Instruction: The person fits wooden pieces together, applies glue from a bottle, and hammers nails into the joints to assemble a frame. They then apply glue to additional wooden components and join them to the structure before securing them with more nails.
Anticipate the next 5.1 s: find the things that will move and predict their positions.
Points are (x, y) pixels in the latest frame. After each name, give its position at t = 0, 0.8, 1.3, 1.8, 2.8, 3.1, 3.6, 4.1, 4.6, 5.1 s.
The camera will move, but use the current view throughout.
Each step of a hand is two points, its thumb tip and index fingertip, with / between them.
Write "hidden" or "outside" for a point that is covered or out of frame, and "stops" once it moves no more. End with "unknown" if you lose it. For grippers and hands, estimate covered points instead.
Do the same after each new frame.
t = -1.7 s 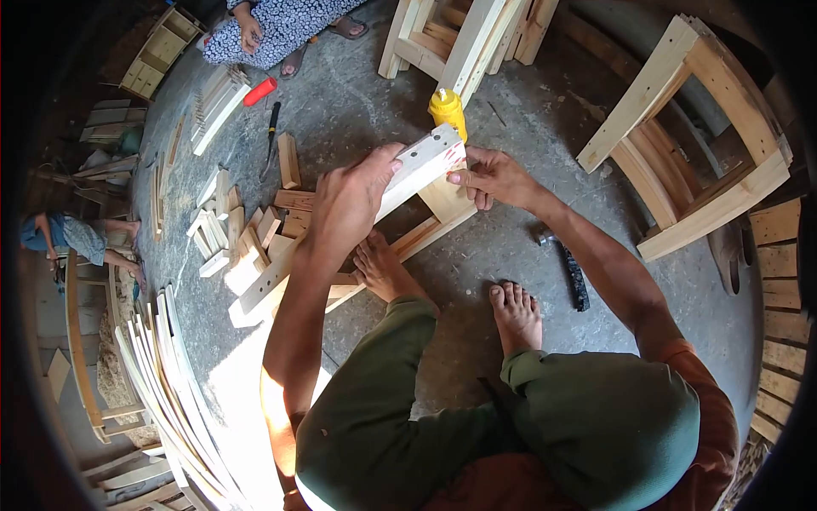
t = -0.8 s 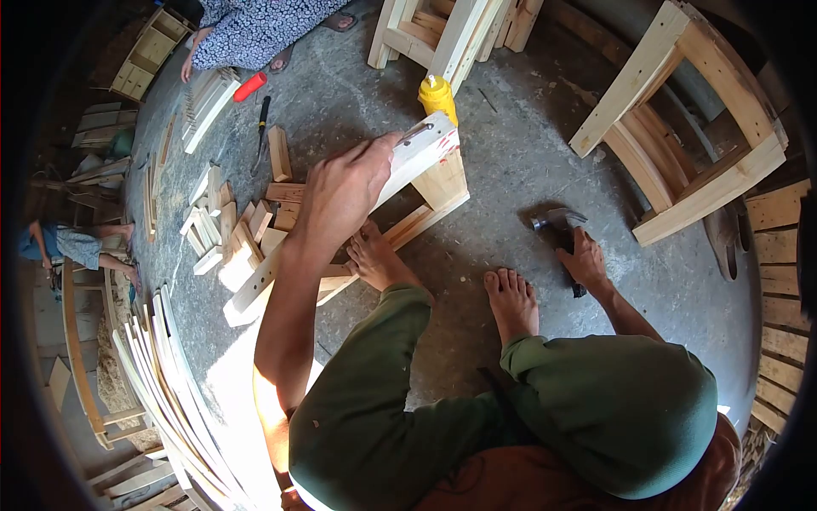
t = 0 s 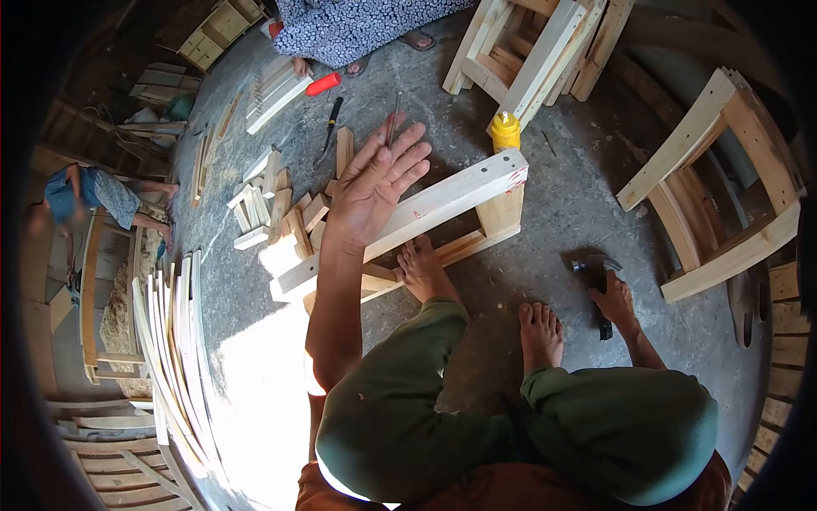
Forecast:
wooden frame with curved rails: (415, 230) (415, 230) (415, 230) (415, 230) (415, 230) (413, 225) (430, 222) (435, 218) stops
black-handled claw hammer: (600, 286) (589, 321) (589, 321) (589, 321) (589, 321) (603, 291) (624, 205) (599, 148) (558, 144) (545, 124)
long metal nail: (391, 129) hidden hidden (364, 134) (428, 161) (447, 171) (467, 163) (486, 159) stops
left hand: (378, 145)/(395, 117) (359, 130)/(333, 106) (355, 128)/(327, 105) (352, 123)/(313, 106) (405, 178)/(412, 158) (422, 182)/(422, 171) (444, 174)/(442, 164) (460, 170)/(457, 158) stops
right hand: (593, 291)/(608, 276) (332, 166)/(343, 125) (332, 159)/(341, 119) (366, 161)/(358, 124) (582, 267)/(589, 255) (595, 292)/(604, 280) (592, 255)/(596, 258) (580, 191)/(592, 180) (563, 175)/(573, 162) (558, 141)/(570, 136)

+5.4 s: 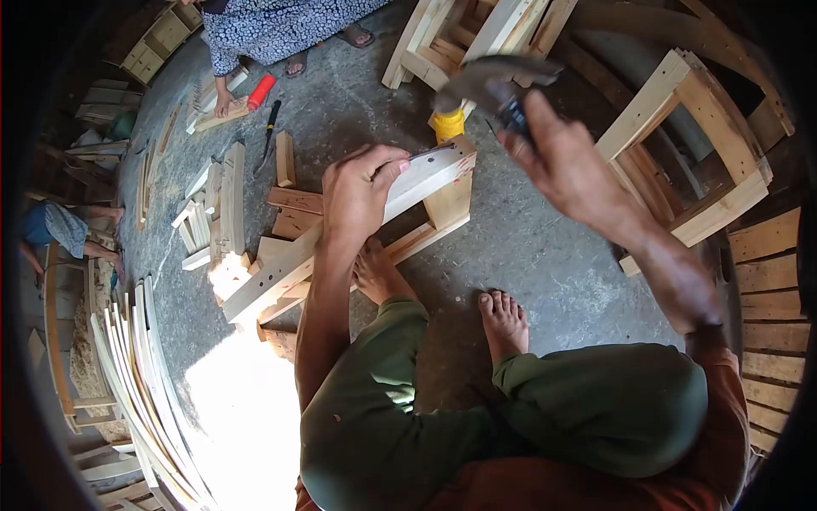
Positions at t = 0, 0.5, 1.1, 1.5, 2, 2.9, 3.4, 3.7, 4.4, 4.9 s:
wooden frame with curved rails: (383, 215) (383, 213) (373, 219) (378, 217) (380, 218) (352, 225) stops
black-handled claw hammer: (508, 105) (522, 107) (513, 127) (439, 124) (445, 6) (529, 252) (230, 365) (210, 356) (208, 319) (173, 339)
long metal nail: (430, 151) (428, 148) (404, 160) (403, 162) (402, 160) (258, 287) (248, 293) (248, 294) stops
left hand: (404, 162)/(401, 153) (403, 158)/(398, 151) (379, 175)/(377, 167) (376, 173)/(374, 164) (377, 177)/(375, 168) (243, 307)/(241, 298) (236, 310)/(233, 300) (236, 310)/(232, 301) (234, 318)/(228, 315) (234, 316)/(230, 314)
right hand: (509, 138)/(522, 125) (515, 137)/(533, 124) (507, 172)/(526, 169) (487, 161)/(499, 147) (487, 60)/(511, 46) (540, 247)/(549, 246) (343, 280)/(342, 248) (292, 293)/(293, 261) (286, 268)/(291, 232) (250, 284)/(255, 252)

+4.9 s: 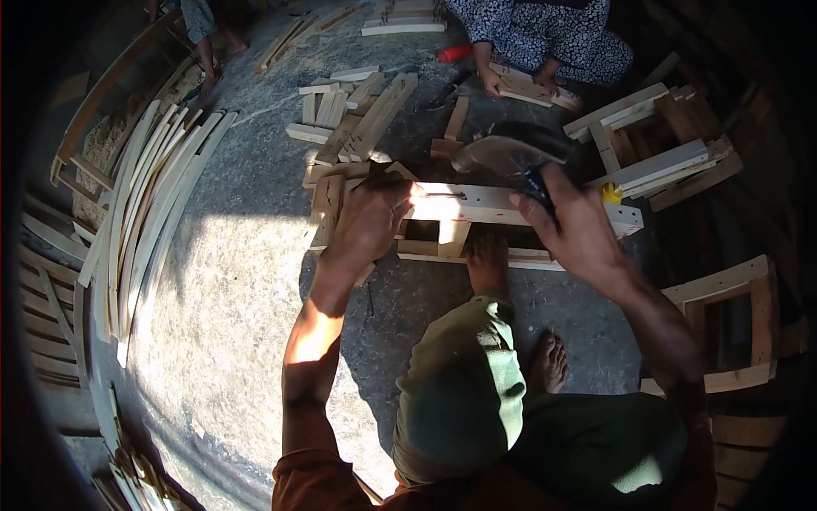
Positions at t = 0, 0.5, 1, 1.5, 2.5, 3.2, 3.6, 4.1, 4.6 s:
wooden frame with curved rails: (485, 215) (485, 215) (485, 215) (485, 215) (485, 215) (485, 215) (478, 227) (471, 261) (491, 257)
black-handled claw hammer: (527, 172) (550, 167) (513, 186) (631, 80) (612, 110) (602, 363) stops
long metal nail: (437, 194) (432, 190) (428, 189) (427, 189) (425, 187) (375, 239) (400, 178) hidden hidden
left hand: (408, 202)/(406, 197) (397, 200)/(408, 189) (399, 197)/(399, 185) (398, 197)/(403, 187) (398, 194)/(404, 183) (389, 242)/(402, 247) (425, 181)/(417, 197) (429, 208)/(425, 221) (464, 226)/(459, 236)
right hand: (524, 196)/(538, 178) (537, 195)/(557, 183) (505, 210)/(525, 195) (551, 112)/(567, 106) (529, 133)/(543, 114) (607, 333)/(625, 321) (583, 219)/(589, 218) (573, 219)/(566, 216) (599, 245)/(586, 233)

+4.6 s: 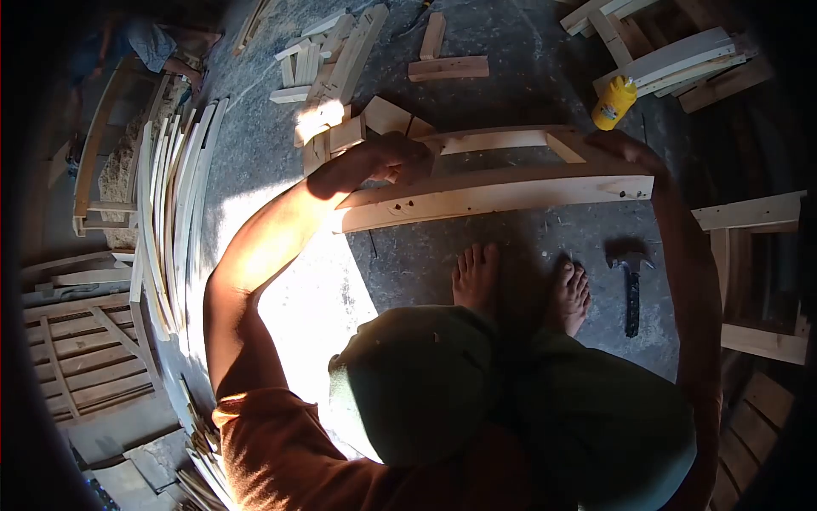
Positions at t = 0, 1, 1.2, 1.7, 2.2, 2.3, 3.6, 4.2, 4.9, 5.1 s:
wooden frame with curved rails: (492, 176) (800, 247) (768, 271) (753, 274) stops
long metal nail: hidden (611, 182) (588, 177) (574, 170) (548, 172) (538, 173) hidden hidden hidden hidden
left hand: (433, 151)/(428, 163) (624, 249)/(600, 227) (606, 243)/(581, 227) (565, 185)/(560, 218) (540, 187)/(544, 213) (535, 193)/(536, 213) (479, 206)/(475, 185) (393, 110)/(379, 93) (358, 73)/(335, 60) (349, 74)/(328, 60)

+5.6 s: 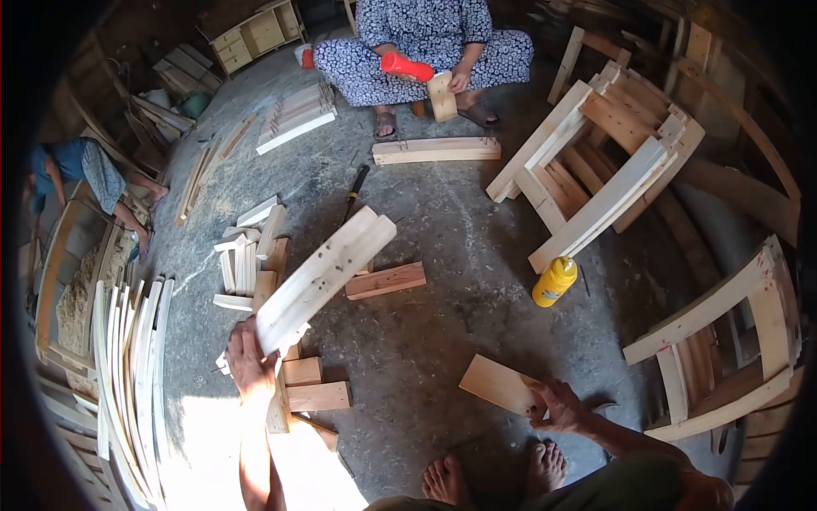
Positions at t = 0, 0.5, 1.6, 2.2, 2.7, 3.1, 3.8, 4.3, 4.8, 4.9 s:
wide wooden block with knot: (503, 387) (505, 398) (433, 424) (399, 420) (394, 437) (379, 436) (425, 423) (440, 420) (421, 431) (421, 431)
curved wooden beam with nails: (329, 284) (452, 365) (462, 368) (465, 368) (475, 381) (484, 397) (485, 375) (488, 364) (474, 361) (483, 364)
curved wooden beam with nails: (315, 272) (443, 351) (461, 348) stops
left hand: (275, 350)/(250, 322) (399, 386)/(401, 353) (439, 453)/(409, 418) (397, 447)/(378, 419) (379, 468)/(384, 433) (419, 482)/(448, 458) (418, 444)/(421, 433) (456, 418)/(438, 386) (403, 437)/(421, 409) (408, 439)/(424, 406)
right hand: (534, 420)/(530, 384) (546, 424)/(535, 389) (457, 396)/(448, 367) (457, 374)/(447, 360) (477, 410)/(480, 366) (488, 422)/(487, 377) (485, 398)/(487, 359) (494, 380)/(494, 346) (498, 393)/(493, 350) (501, 391)/(495, 351)

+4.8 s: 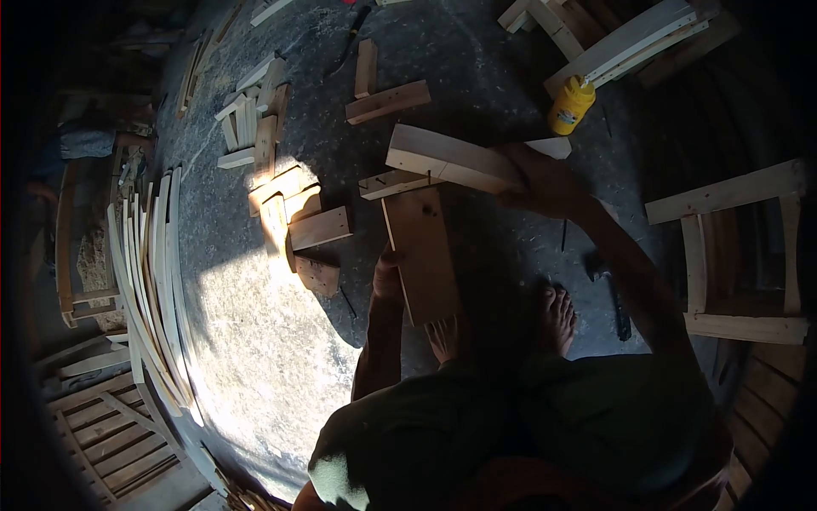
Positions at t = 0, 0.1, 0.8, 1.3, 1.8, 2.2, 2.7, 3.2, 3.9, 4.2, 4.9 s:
wide wooden block with knot: (421, 255) (420, 254) (401, 307) (376, 300) (384, 275) (465, 319) (408, 265) (408, 265) (408, 265) (399, 275) (546, 254)
curved wooden beam with nails: (479, 170) (487, 170) (425, 227) (436, 234) (431, 251) (532, 198) (482, 191) (443, 216) (432, 150) (363, 164) (361, 187)
left hand: (396, 253)/(420, 225) (400, 253)/(421, 219) (415, 352)/(411, 261) (367, 320)/(358, 267) (421, 331)/(413, 289) (453, 364)/(465, 316) (446, 287)/(416, 236) (544, 226)/(518, 165) (463, 181)/(433, 117) (358, 183)/(375, 113) (277, 228)/(274, 151)
right hand: (504, 202)/(497, 152) (506, 198)/(498, 146) (434, 253)/(420, 209) (566, 224)/(574, 208) (381, 326)/(329, 253) (526, 299)/(483, 166) (543, 232)/(519, 161) (556, 213)/(538, 155) (531, 155)/(528, 126) (422, 273)/(408, 225) (527, 243)/(519, 216)

